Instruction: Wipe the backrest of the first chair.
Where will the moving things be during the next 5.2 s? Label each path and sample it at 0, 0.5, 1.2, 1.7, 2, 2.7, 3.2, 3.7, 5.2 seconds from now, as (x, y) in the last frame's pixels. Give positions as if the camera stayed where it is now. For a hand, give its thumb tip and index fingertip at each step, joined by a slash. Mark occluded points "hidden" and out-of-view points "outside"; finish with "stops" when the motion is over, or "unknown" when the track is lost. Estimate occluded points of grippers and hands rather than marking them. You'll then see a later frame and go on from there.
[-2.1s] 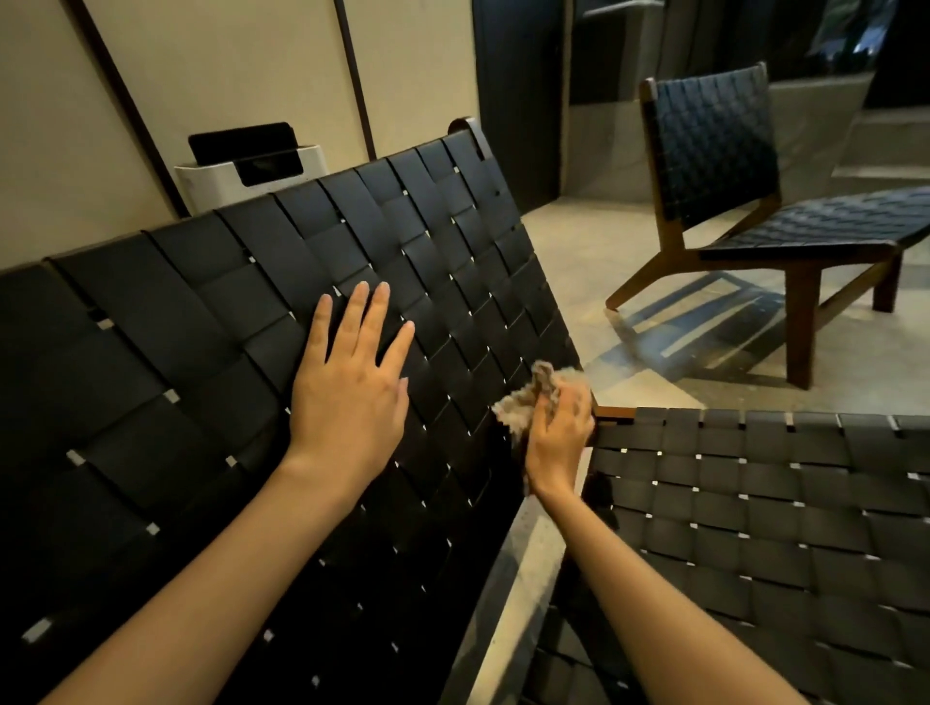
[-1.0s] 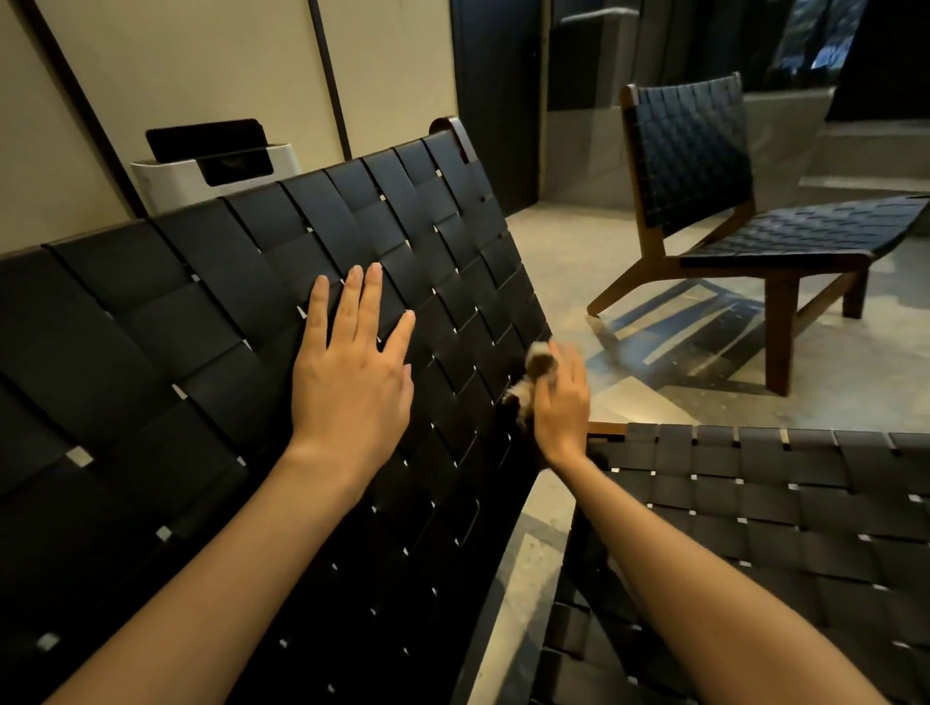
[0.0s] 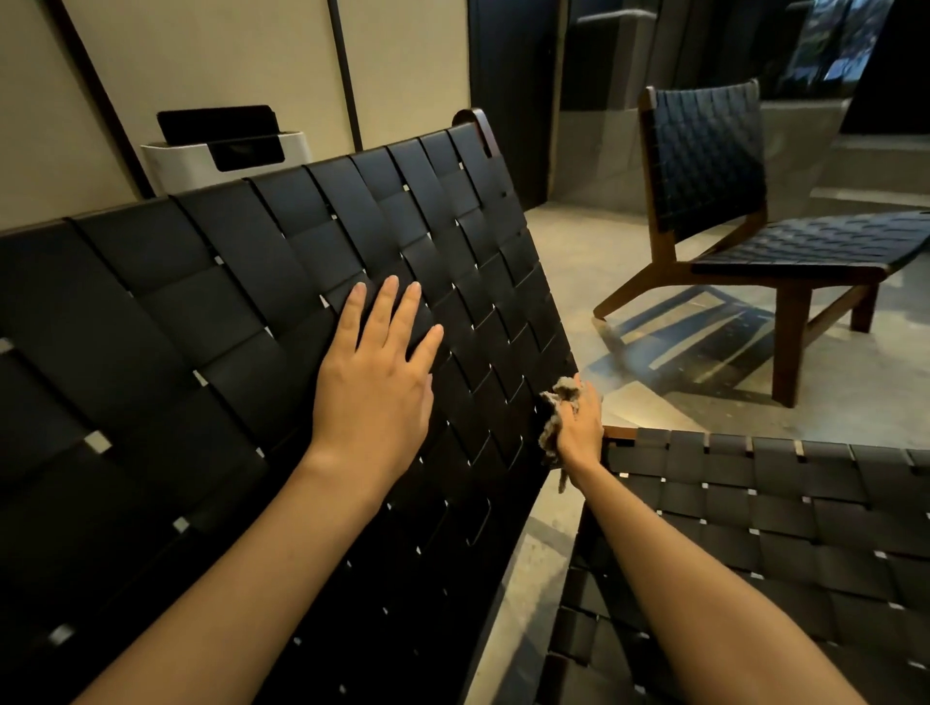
gray cleaning cloth: (557, 419) (466, 536) (380, 540) (338, 410) (136, 439) hidden outside (315, 674) outside
left hand: (442, 361)/(450, 298) (393, 449)/(406, 368) (157, 598)/(161, 463) outside outside unknown
right hand: (566, 401)/(577, 377) (447, 544)/(443, 478) (297, 552)/(285, 474) (307, 375)/(296, 304) (53, 404)/outside unknown

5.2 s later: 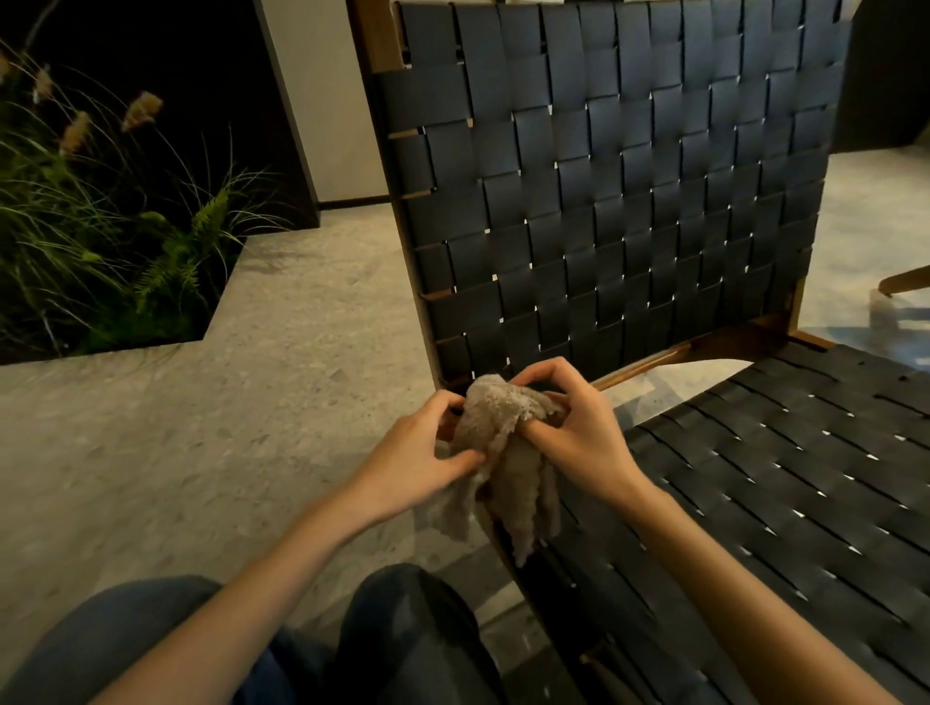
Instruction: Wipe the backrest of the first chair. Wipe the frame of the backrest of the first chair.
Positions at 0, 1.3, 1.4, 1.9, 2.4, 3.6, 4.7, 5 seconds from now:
gray cleaning cloth: (503, 454) (487, 482) (485, 478) (488, 475) (491, 482) outside outside outside
left hand: (491, 455)/(483, 407) (482, 504)/(475, 480) (478, 493)/(472, 477) (476, 485)/(473, 466) (482, 504)/(480, 489) outside outside outside
right hand: (509, 416)/(512, 378) (497, 491)/(493, 467) (499, 485)/(493, 464) (508, 486)/(488, 468) (518, 494)/(495, 473) outside outside outside

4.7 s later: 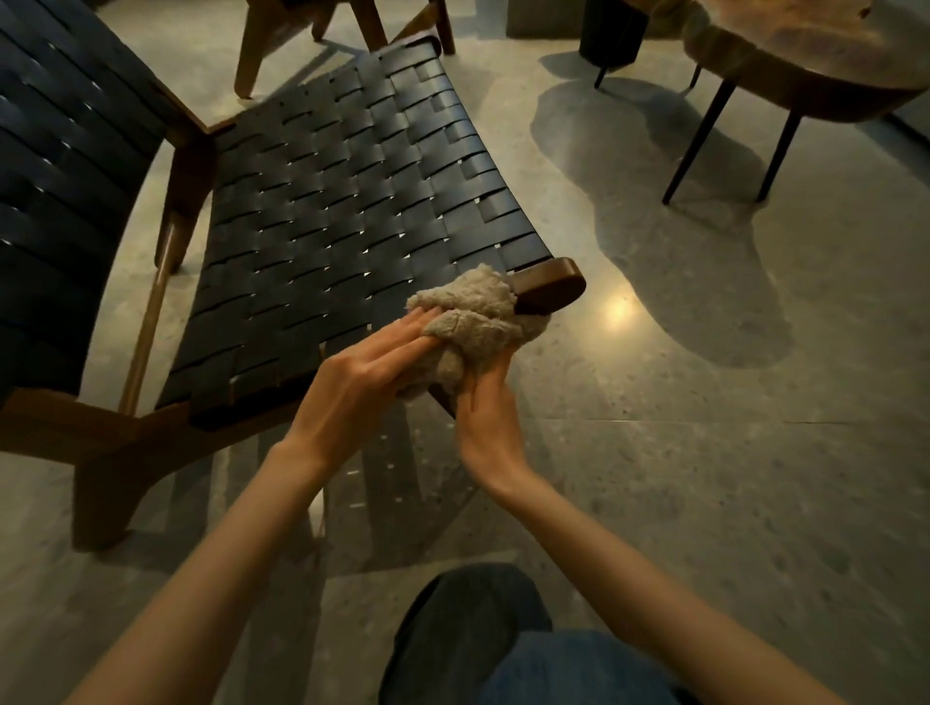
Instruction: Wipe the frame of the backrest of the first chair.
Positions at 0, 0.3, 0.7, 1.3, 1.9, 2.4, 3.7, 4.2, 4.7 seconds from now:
gray cleaning cloth: (469, 323) (462, 389) (457, 454) (452, 392) (466, 410) (492, 448) (404, 387) (242, 442) (202, 454)
left hand: (417, 380)/(440, 320) (414, 419)/(416, 393) (414, 460)/(414, 442) (403, 390)/(391, 388) (452, 410)/(448, 396) (482, 440)/(475, 430) (365, 391)/(360, 386) (209, 453)/(205, 451) (188, 459)/(175, 465)
right hand: (456, 359)/(487, 316) (475, 407)/(488, 378) (483, 428)/(481, 414) (490, 356)/(497, 336) (488, 414)/(481, 367) (504, 439)/(493, 406) (397, 362)/(395, 343) (194, 426)/(193, 415) (150, 441)/(148, 430)

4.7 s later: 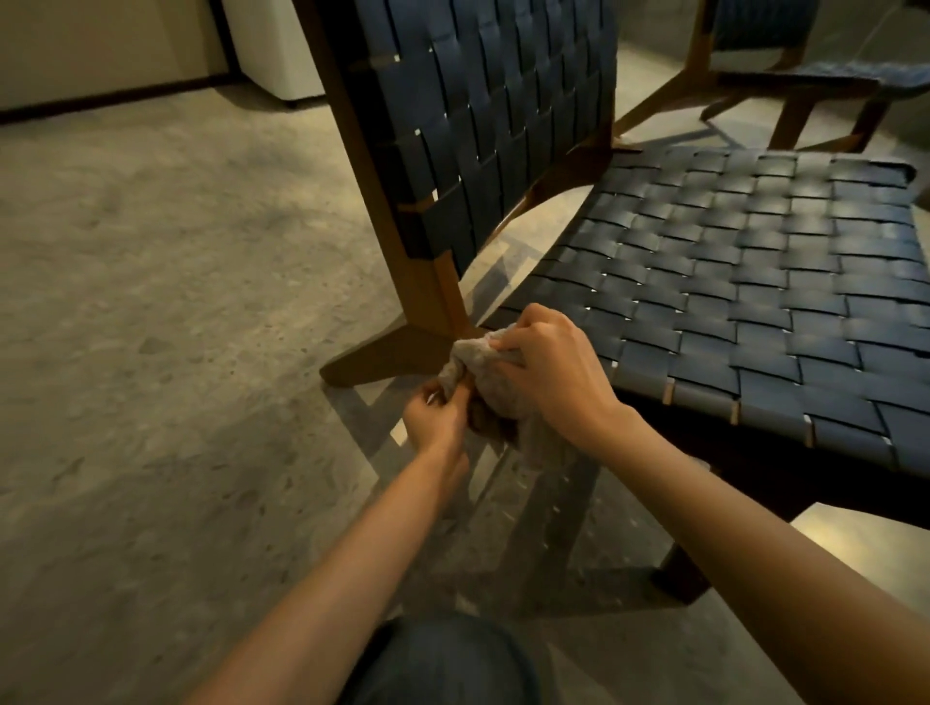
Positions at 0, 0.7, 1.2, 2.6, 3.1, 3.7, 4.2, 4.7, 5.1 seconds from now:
gray cleaning cloth: (491, 385) (440, 373) (419, 371) (377, 365) (423, 327) (371, 178) outside outside (387, 205)
left hand: (468, 378)/(455, 375) (401, 337)/(390, 328) (410, 336)/(396, 313) (375, 350)/(363, 346) (411, 305)/(396, 305) (339, 119)/(324, 136) outside outside (353, 161)/(334, 177)
right hand: (489, 351)/(486, 341) (451, 367)/(448, 360) (448, 393)/(462, 389) (392, 382)/(397, 378) (441, 331)/(462, 299) (400, 152)/(420, 111) outside outside (401, 180)/(415, 137)

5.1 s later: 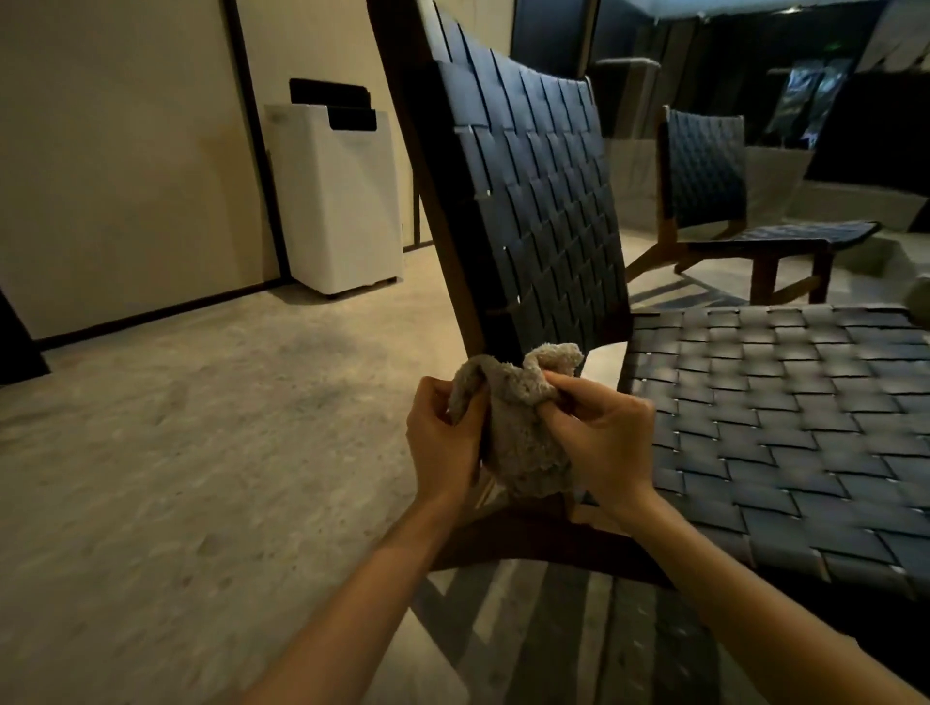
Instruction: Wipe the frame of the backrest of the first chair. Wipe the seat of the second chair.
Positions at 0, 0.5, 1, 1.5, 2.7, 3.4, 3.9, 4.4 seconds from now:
gray cleaning cloth: (520, 416) (531, 446) (504, 5) outside outside outside outside (448, 2)
left hand: (484, 382)/(472, 397) (496, 416)/(484, 414) (432, 54)/(409, 35) outside outside outside outside (469, 66)/(505, 45)
right hand: (533, 396)/(542, 361) (544, 413)/(543, 391) outside outside outside outside outside (430, 1)/outside

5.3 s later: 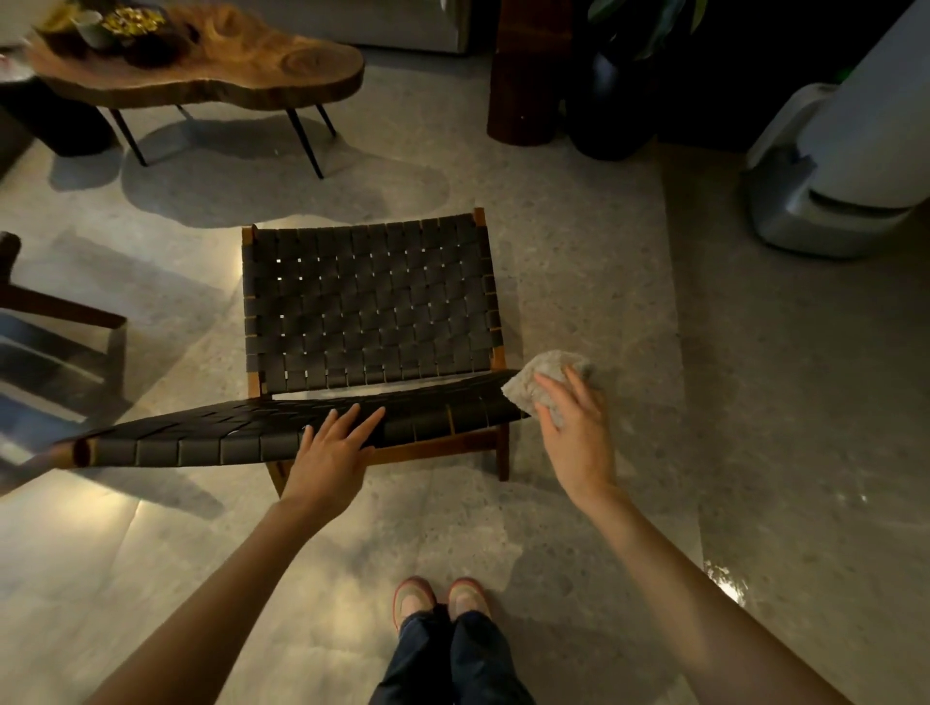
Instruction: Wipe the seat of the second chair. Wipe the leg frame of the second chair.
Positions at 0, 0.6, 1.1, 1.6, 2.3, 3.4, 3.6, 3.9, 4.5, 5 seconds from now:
gray cleaning cloth: (543, 378) (483, 397) (167, 441) (106, 432) (216, 451) (523, 565) (502, 532) (498, 495) (508, 424) (540, 418)
left hand: (371, 445)/(374, 395) (221, 451)/(229, 400) (17, 487)/(29, 434) outside (46, 500)/(58, 444) (501, 538)/(504, 540) (505, 520)/(507, 520) (480, 483)/(486, 484) (495, 415)/(494, 407) (530, 420)/(515, 419)
right hand: (538, 405)/(536, 371) (456, 421)/(464, 383) (134, 458)/(146, 419) (44, 475)/(18, 434) (204, 457)/(189, 424) (520, 556)/(541, 510) (505, 540)/(525, 508) (521, 489)/(519, 475) (540, 416)/(536, 411) (572, 404)/(592, 396)

